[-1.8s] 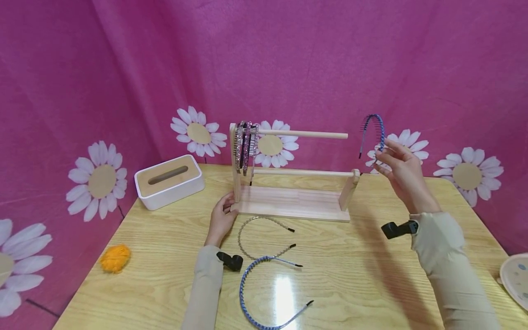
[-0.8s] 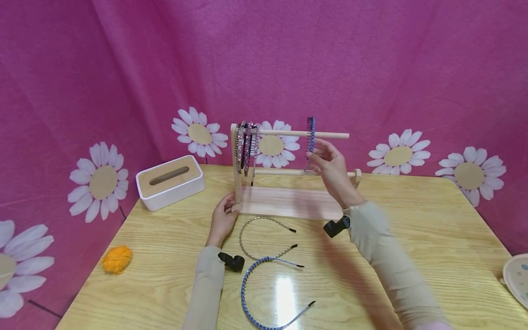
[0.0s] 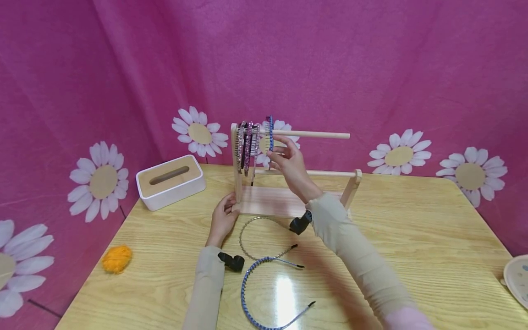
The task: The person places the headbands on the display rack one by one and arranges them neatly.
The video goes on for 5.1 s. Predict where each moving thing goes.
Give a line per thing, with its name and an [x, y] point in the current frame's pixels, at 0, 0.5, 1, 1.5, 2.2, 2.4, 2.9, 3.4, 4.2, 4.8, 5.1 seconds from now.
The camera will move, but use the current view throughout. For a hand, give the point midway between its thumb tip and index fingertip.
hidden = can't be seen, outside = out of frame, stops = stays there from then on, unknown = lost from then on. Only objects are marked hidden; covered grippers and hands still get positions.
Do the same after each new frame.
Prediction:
blue toothed headband: [244, 287] [244, 287] [244, 287] [244, 287] [244, 287] [243, 288] [256, 283] [313, 261] [383, 198] [389, 149] [382, 124]
right hand: [274, 145] [269, 145] [279, 166] [269, 229] [267, 318] [268, 322] [282, 304] [323, 266] [386, 217] [389, 172] [379, 151]

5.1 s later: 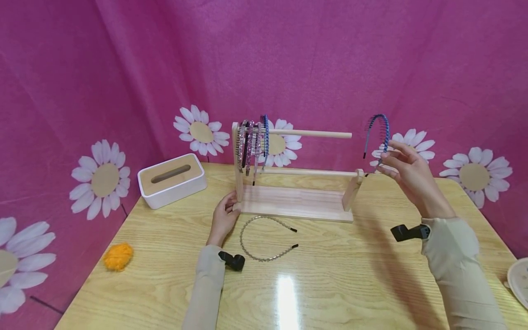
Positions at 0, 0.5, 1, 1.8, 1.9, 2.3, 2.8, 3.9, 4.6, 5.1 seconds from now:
blue toothed headband: [385, 124] [342, 123] [293, 129] [275, 133] stops
thin gold beaded headband: [242, 237] [242, 237] [242, 237] [242, 237] [242, 237] [242, 237] [242, 237] [246, 241] [262, 230] [286, 207]
right hand: [382, 150] [338, 143] [295, 146] [277, 147] [277, 148] [279, 156] [275, 193] [271, 264] [284, 266] [295, 240]

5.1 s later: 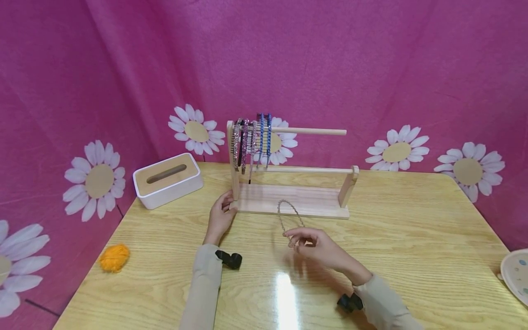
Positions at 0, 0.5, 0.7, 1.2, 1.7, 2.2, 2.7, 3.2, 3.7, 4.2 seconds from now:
thin gold beaded headband: [282, 205] [307, 194] [323, 192] [367, 182] [378, 173] [376, 140] [367, 115] [335, 121] [295, 126] [280, 128]
right hand: [292, 237] [316, 222] [330, 220] [370, 210] [380, 202] [375, 170] [362, 145] [331, 144] [296, 148] [282, 147]

